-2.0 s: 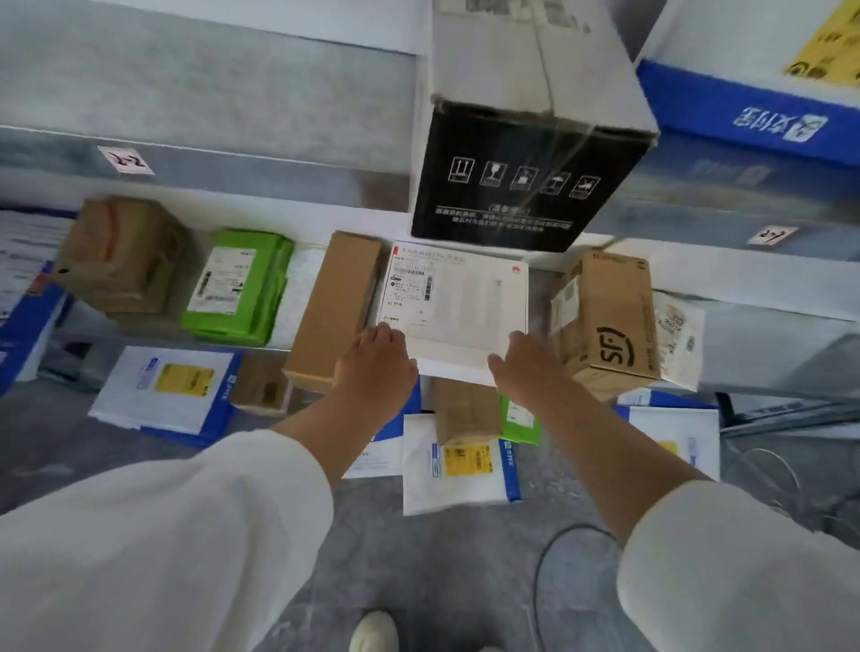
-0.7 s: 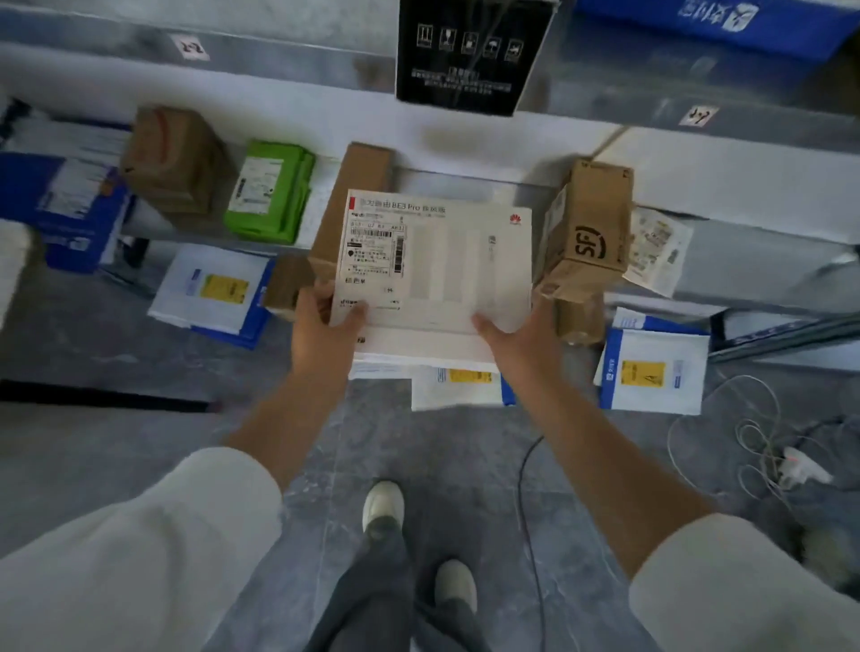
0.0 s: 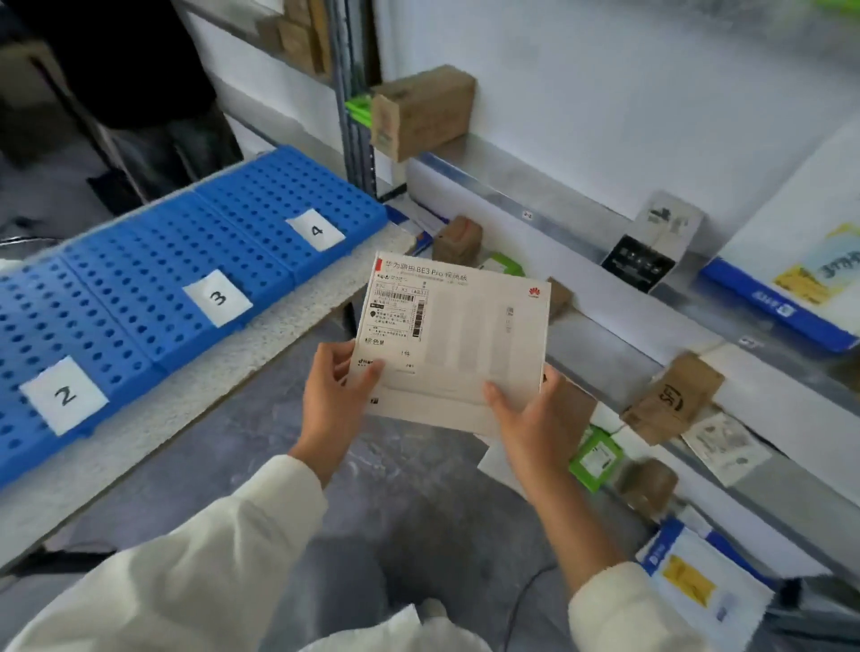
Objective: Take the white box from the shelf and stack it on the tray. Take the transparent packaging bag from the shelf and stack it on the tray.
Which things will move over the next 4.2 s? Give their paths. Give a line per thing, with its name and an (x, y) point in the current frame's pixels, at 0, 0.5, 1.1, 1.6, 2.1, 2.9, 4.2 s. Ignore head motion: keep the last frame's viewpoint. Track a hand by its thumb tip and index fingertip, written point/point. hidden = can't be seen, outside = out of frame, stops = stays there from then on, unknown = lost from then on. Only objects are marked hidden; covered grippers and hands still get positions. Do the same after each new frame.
white Huawei box: (450, 339) (97, 368) outside outside outside outside hidden
left hand: (382, 358)/(364, 348) (22, 439)/outside outside outside outside outside outside
right hand: (487, 384)/(536, 367) (193, 400)/(245, 328) outside outside outside outside outside

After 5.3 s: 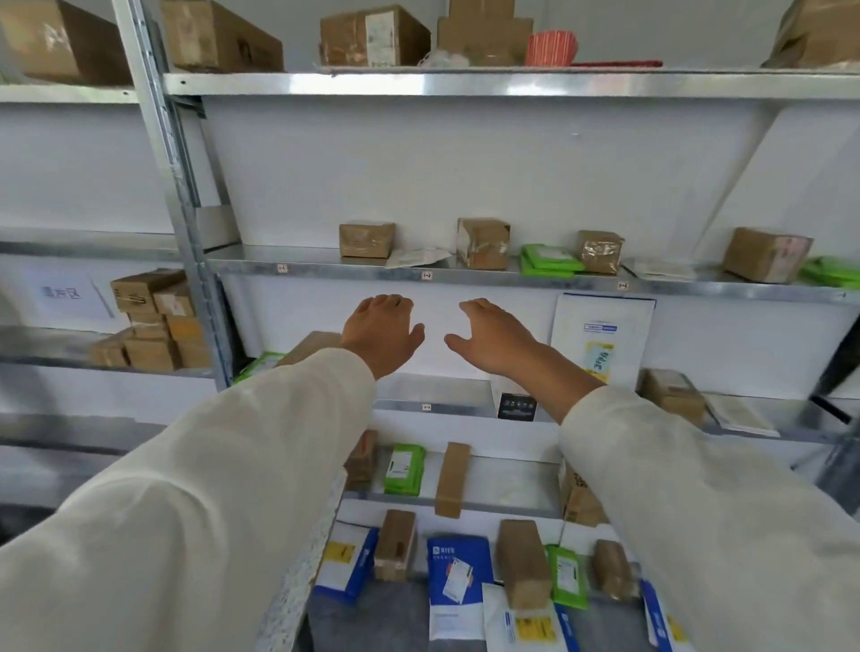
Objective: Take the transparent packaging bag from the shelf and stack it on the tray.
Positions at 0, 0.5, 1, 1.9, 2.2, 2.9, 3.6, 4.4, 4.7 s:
transparent bag with orange-logo label: (417, 257) (417, 257) (417, 257) (422, 253) (424, 245) (386, 274) (258, 376) outside outside
left hand: (421, 321)/(407, 301) (400, 269)/(393, 260) (397, 246)/(392, 244) (399, 253)/(397, 260) (400, 248)/(399, 247) (365, 282)/(363, 274) (229, 392)/(232, 390) outside outside
right hand: (446, 335)/(464, 302) (428, 272)/(442, 260) (420, 249)/(432, 245) unknown

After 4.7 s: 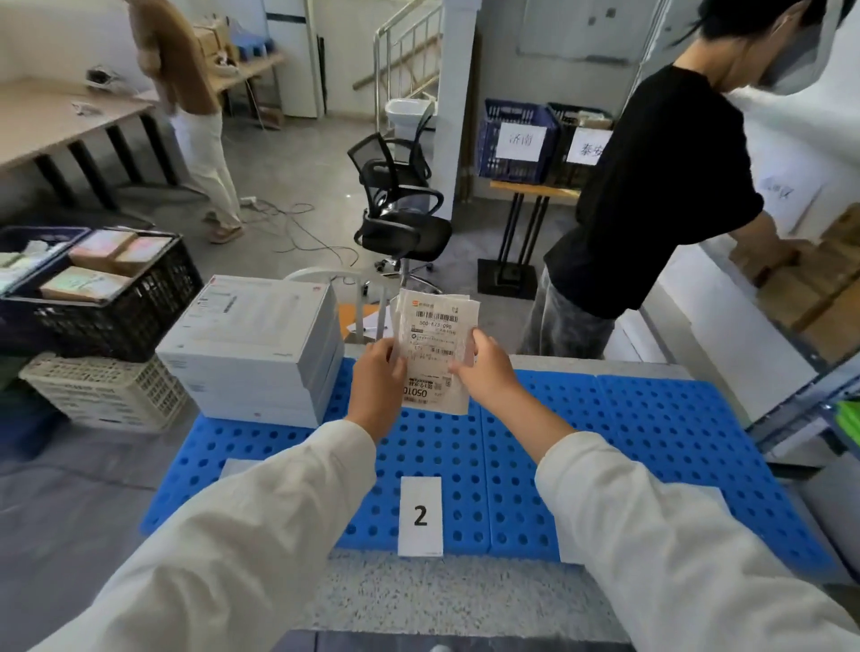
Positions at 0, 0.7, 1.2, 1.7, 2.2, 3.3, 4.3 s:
transparent bag with orange-logo label: (434, 351) (419, 372) (407, 382) (407, 392) stops
left hand: (401, 353)/(405, 348) (395, 372)/(395, 369) (386, 383)/(388, 380) (389, 394)/(389, 394) (402, 382)/(396, 371) outside unknown
right hand: (448, 362)/(465, 331) (429, 377)/(440, 361) (415, 389)/(427, 373) (417, 396)/(428, 385) (443, 391)/(457, 374) outside unknown

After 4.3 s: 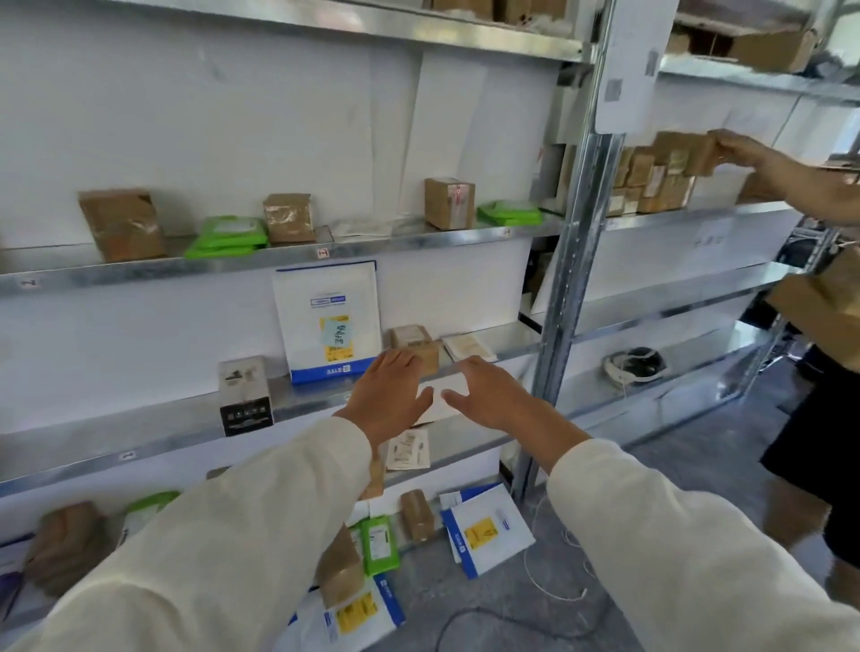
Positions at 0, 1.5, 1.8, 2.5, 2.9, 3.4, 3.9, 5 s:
transparent bag with white barcode label: (363, 229) (363, 229) (362, 227) (360, 248) (258, 331) outside outside hidden
left hand: (433, 387)/(422, 370) (342, 220)/(333, 234) (337, 227)/(332, 234) (330, 265)/(334, 261) (216, 360)/(231, 346) outside unknown
right hand: (442, 391)/(454, 368) (373, 218)/(383, 221) (369, 224)/(377, 225) (375, 246)/(379, 246) (285, 323)/(289, 321) outside outside unknown

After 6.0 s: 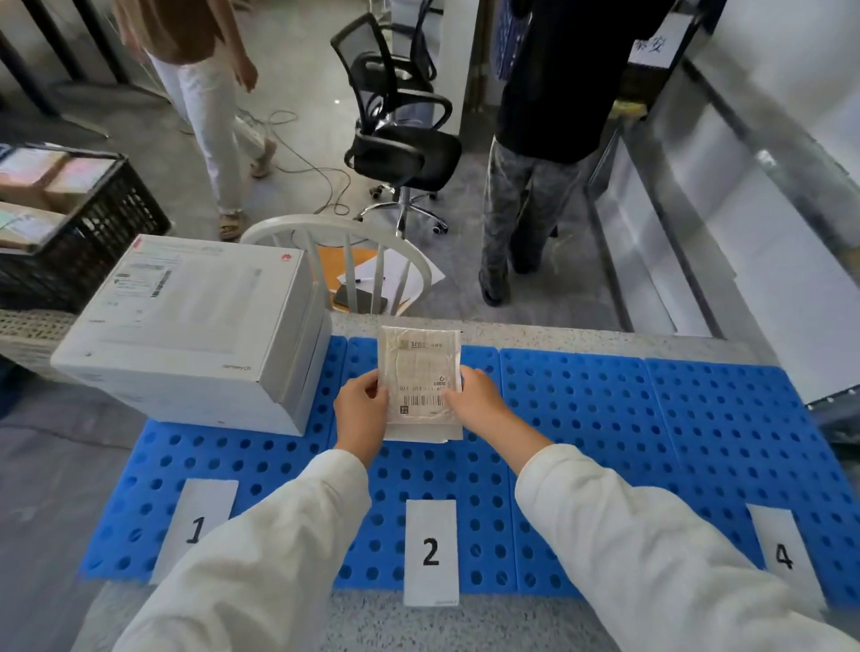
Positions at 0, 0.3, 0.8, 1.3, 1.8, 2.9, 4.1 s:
left hand: (389, 382)/(400, 380) (382, 386)/(393, 382) (389, 393)/(393, 389) (452, 346)/(448, 319) (857, 590)/(851, 524) unknown
right hand: (448, 387)/(449, 382) (435, 391)/(435, 383) (438, 397)/(455, 383) (526, 358)/(541, 347) outside unknown

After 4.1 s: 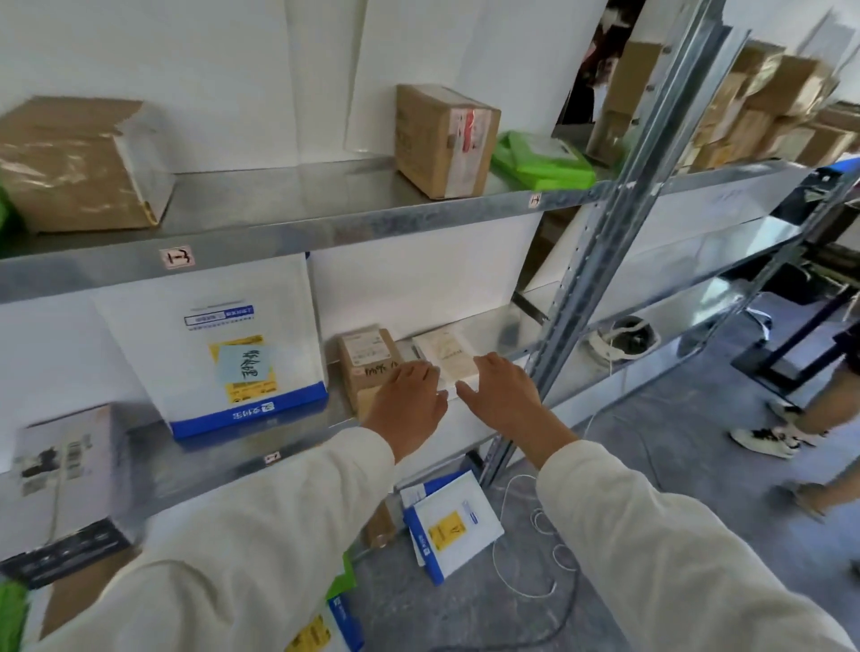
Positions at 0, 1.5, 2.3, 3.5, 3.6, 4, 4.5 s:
transparent bag with beige contents: (446, 354) (452, 359) (343, 536) hidden hidden hidden hidden
left hand: (445, 388)/(438, 367) (433, 370)/(432, 365) (305, 597)/(275, 573) unknown
right hand: (456, 378)/(476, 361) (462, 353)/(469, 347) (361, 506)/(364, 478) unknown

